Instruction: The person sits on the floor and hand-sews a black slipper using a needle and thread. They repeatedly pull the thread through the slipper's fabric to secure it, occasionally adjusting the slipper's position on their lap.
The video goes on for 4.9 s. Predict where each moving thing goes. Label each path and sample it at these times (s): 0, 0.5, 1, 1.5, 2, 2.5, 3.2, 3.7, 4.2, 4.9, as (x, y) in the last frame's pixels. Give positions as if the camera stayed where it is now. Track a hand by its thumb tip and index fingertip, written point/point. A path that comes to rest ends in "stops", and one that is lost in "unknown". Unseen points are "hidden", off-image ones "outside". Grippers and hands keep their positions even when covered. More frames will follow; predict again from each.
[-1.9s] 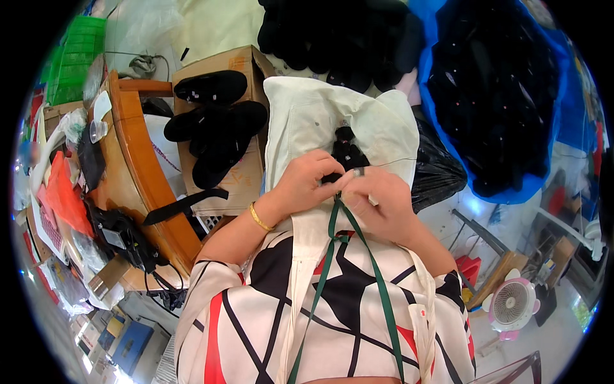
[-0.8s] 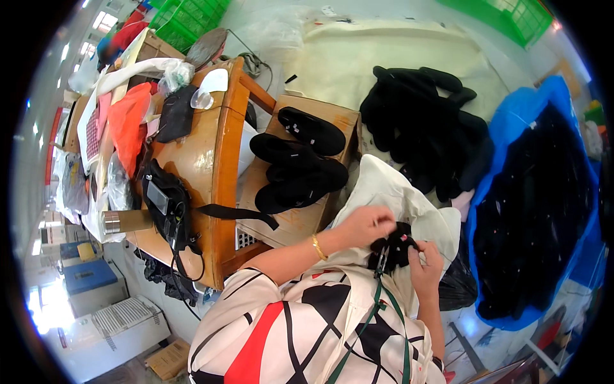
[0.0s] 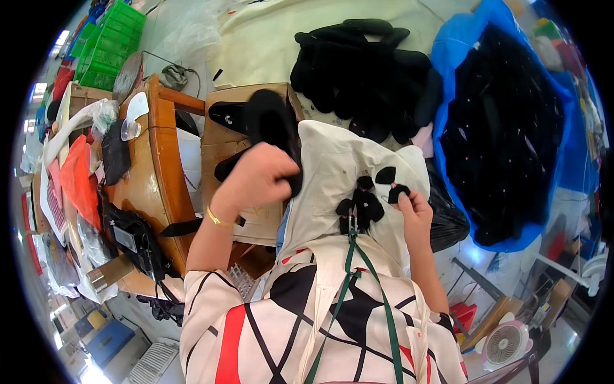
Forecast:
black slipper: (274, 134) (323, 194) (324, 192) (320, 191) (320, 190) (321, 191) (321, 191) (320, 191) (314, 197) (354, 169)
black bow with pink center: (393, 185) (387, 189) (353, 186) (340, 192) (336, 192) (337, 194) (336, 195) (335, 195) hidden hidden
needle with black thread: hidden hidden (369, 196) (349, 197) (340, 192) (340, 193) (340, 194) (339, 194) (348, 189) hidden
left hand: (281, 181)/(284, 176) (311, 246)/(313, 225) (333, 213)/(337, 189) (330, 187)/(333, 186) (330, 187)/(330, 185) (333, 190)/(334, 185) (331, 190)/(332, 186) (331, 191)/(332, 187) (348, 206)/(345, 207) (352, 205)/(351, 188)
right hand: (401, 196)/(398, 193) (397, 200)/(392, 197) (360, 199)/(358, 196) (351, 202)/(350, 197) (348, 201)/(344, 195) (350, 200)/(345, 198) (347, 203)/(345, 197) (344, 198)/(345, 194) (349, 196)/(352, 192) (443, 187)/(438, 195)

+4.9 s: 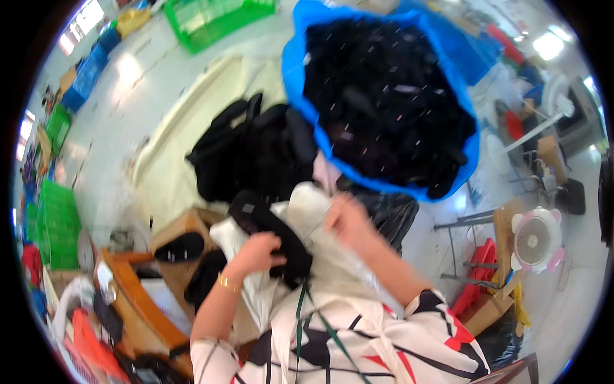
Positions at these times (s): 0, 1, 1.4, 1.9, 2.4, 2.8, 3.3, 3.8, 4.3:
black slipper: (272, 235) (290, 247) stops
black bow with pink center: hidden (289, 268) (289, 267) (292, 267) (293, 267) (299, 267) (303, 264) stops
needle with black thread: hidden (485, 185) (368, 222) (296, 267) (296, 267) (303, 268) stops
left hand: (283, 262)/(274, 251) (298, 272)/(290, 264) (287, 267)/(291, 267) (285, 265)/(291, 266) (286, 266)/(290, 266) (295, 269)/(292, 268) (298, 267)/(297, 266) stops
right hand: (337, 198)/(336, 207) (484, 182)/(483, 184) (367, 217)/(364, 214) (306, 269)/(303, 266) (305, 268)/(303, 266) (307, 270)/(306, 270) (307, 266)/(309, 268) (315, 267)/(307, 264) (312, 266)/(308, 266)

